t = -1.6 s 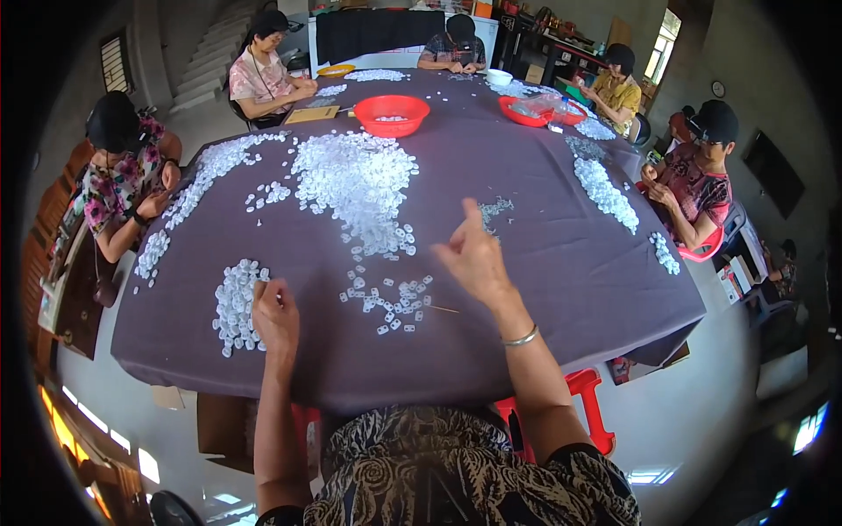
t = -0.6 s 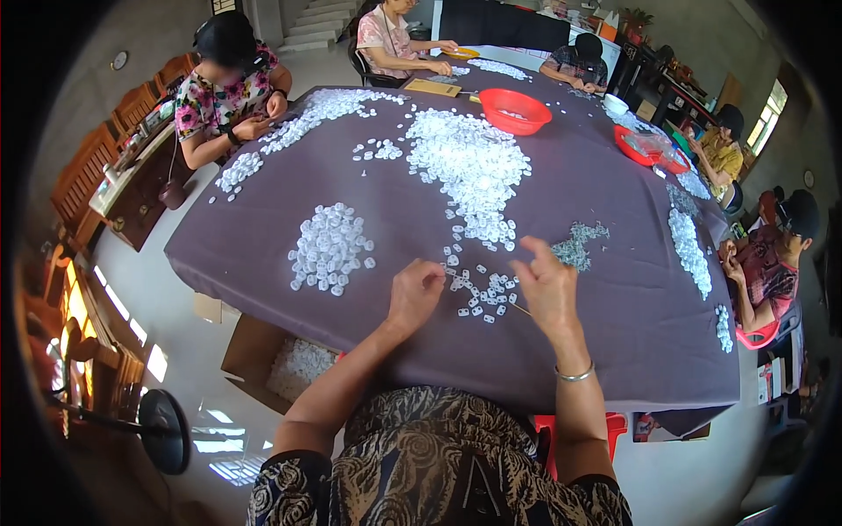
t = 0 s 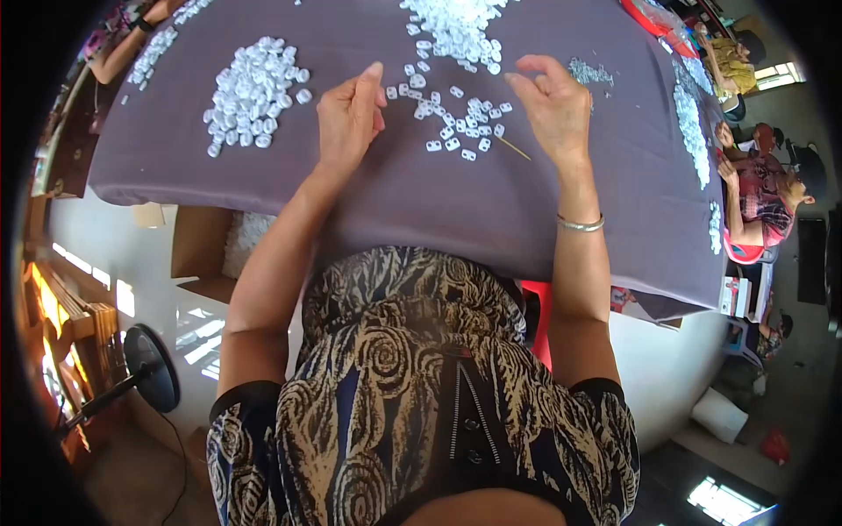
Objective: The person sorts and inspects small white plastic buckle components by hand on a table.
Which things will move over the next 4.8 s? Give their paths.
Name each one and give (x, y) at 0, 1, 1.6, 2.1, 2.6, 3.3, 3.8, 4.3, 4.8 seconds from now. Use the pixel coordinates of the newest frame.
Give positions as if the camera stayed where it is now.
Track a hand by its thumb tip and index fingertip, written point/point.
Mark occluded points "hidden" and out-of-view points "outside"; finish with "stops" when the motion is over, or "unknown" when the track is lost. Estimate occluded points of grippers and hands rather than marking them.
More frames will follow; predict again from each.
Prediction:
white two-hole plastic buckle plate: hidden hidden hidden hidden hidden hidden hidden (473, 108) (444, 108)
left hand: (378, 69)/(380, 107) (375, 75)/(378, 103) (381, 78)/(378, 104) (383, 80)/(380, 105) (383, 78)/(379, 103) (385, 79)/(380, 103) (387, 80)/(381, 102) (388, 81)/(384, 99) (435, 112)/(434, 79)
right hand: (511, 82)/(521, 72) (507, 62)/(512, 54) (462, 95)/(463, 85) (461, 64)/(464, 54) (452, 73)/(452, 62) (482, 113)/(485, 104) (494, 99)/(492, 93) (478, 108)/(483, 103) (459, 109)/(457, 106)

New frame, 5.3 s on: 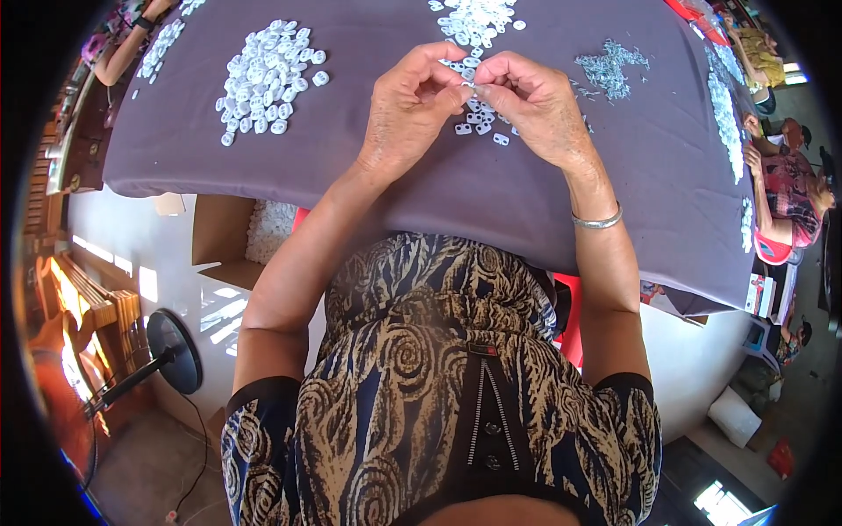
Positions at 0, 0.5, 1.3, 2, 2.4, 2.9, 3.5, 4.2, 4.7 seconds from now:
white two-hole plastic buckle plate: (470, 87) (480, 89) (472, 81) (465, 74) (468, 70) (479, 88) (478, 87) (445, 90) (444, 88)
left hand: (466, 89)/(465, 58) (472, 86)/(476, 61) (457, 76)/(469, 58) (454, 76)/(463, 65) (461, 76)/(468, 65) (471, 93)/(477, 86) (469, 93)/(477, 81) (434, 86)/(436, 69) (436, 87)/(439, 70)
right hand: (484, 90)/(480, 87) (485, 91)/(472, 72) (469, 95)/(462, 70) (474, 83)/(477, 77) (476, 73)/(475, 73) (487, 88)/(489, 93) (488, 90)/(491, 94) (462, 104)/(468, 108) (452, 159)/(462, 152)

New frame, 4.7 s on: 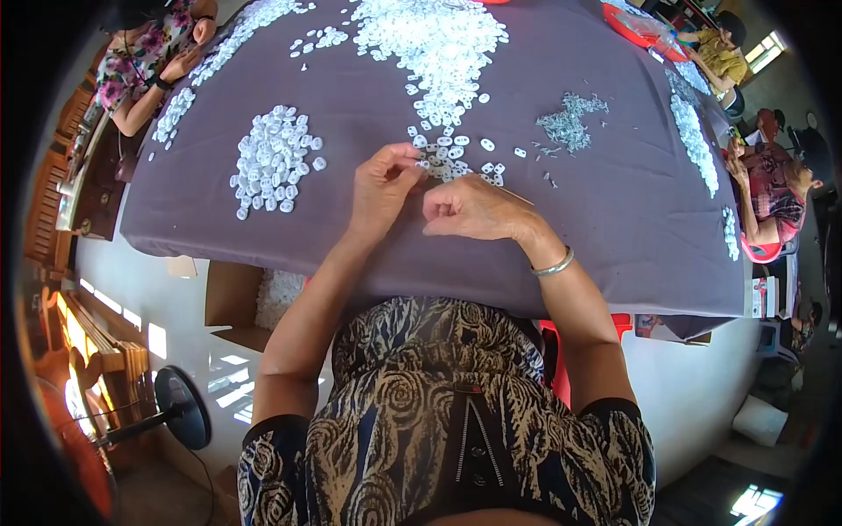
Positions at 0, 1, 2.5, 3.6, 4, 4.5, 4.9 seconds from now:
left hand: (417, 168)/(418, 152) (419, 167)/(418, 150) (412, 168)/(411, 147) (431, 166)/(426, 141) (430, 167)/(431, 144) (431, 168)/(433, 142) (430, 168)/(422, 139)
right hand: (434, 231)/(443, 223) (454, 153)/(471, 188) (567, 153)/(572, 154) (438, 147)/(434, 148) (435, 148)/(432, 152) (435, 152)/(431, 154) (434, 155)/(431, 155)

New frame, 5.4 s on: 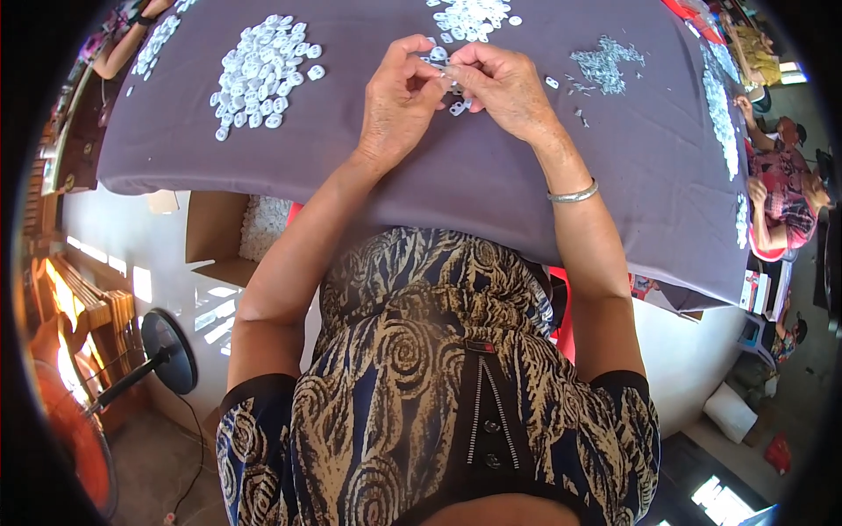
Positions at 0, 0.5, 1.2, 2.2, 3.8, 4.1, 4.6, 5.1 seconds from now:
white rounded plastic buckle cap: hidden (514, 67) (511, 70) (480, 61) (457, 77) (460, 78) (458, 83) hidden
left hand: (446, 80)/(434, 48) (438, 77)/(428, 44) (442, 77)/(435, 50) (457, 87)/(454, 57) (449, 86)/(446, 56) (449, 82)/(454, 60) (454, 80)/(447, 62) (450, 85)/(456, 64)
right hand: (453, 67)/(452, 71) (550, 41)/(547, 43) (513, 70)/(521, 65) (487, 61)/(481, 58) (464, 91)/(461, 72) (463, 92)/(461, 71) (458, 94)/(457, 76) (448, 104)/(464, 90)

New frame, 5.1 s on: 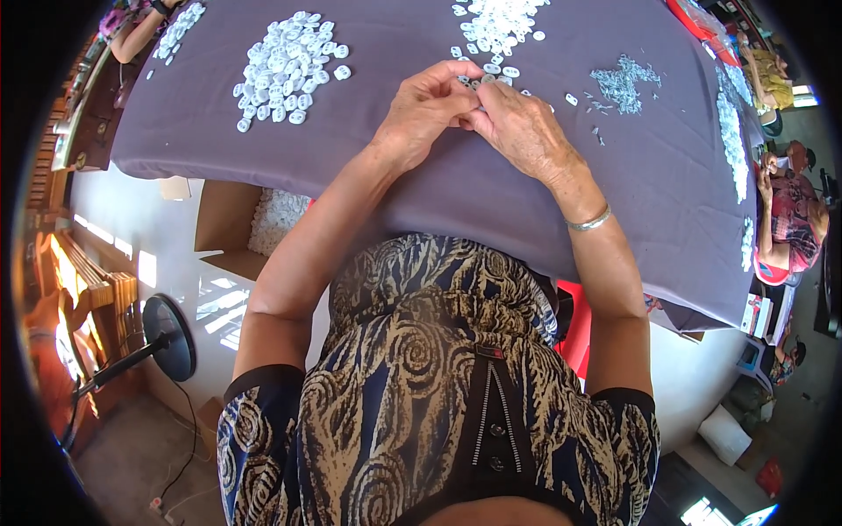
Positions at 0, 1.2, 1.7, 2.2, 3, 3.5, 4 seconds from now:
white two-hole plastic buckle plate: (571, 99) (571, 99) (569, 100) (505, 91) (490, 98) (480, 97) (481, 96)
left hand: (475, 96)/(482, 76) (457, 57)/(444, 93) (434, 48)/(432, 98) (485, 95)/(487, 68) (469, 99)/(466, 68) stops
right hand: (472, 115)/(488, 102) (584, 75)/(585, 72) (571, 100)/(576, 97) (508, 93)/(507, 90) (491, 96)/(485, 84) (608, 101)/(610, 101) (580, 105)/(589, 113)

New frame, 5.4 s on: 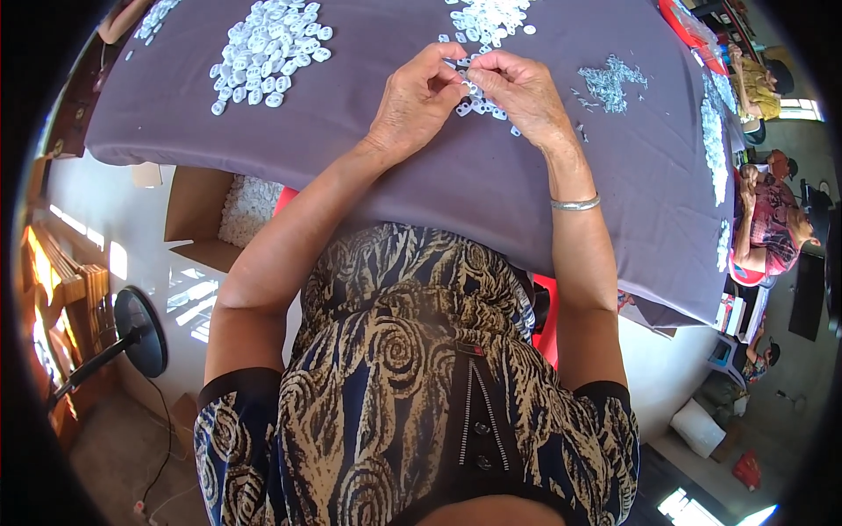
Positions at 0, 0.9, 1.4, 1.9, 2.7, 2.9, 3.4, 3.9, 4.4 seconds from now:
white two-hole plastic buckle plate: (468, 84) (467, 85) (459, 80) (443, 67) (435, 59) (447, 67) (472, 88) stops
white rounded plastic buckle cap: hidden hidden hidden hidden (454, 50) (486, 50) (481, 70) (482, 75) (474, 83)
left hand: (461, 88)/(464, 62) (459, 87)/(461, 61) (460, 83)/(455, 58) (438, 70)/(429, 47) (429, 64)/(418, 42) (441, 69)/(432, 46) (466, 88)/(464, 56) stops
right hand: (471, 71)/(467, 73) (469, 74)/(466, 74) (464, 74)/(468, 78) (505, 47)/(503, 47) (455, 53)/(461, 48) (487, 47)/(481, 43) (488, 59)/(475, 56) (486, 63)/(473, 61) (474, 74)/(466, 72)

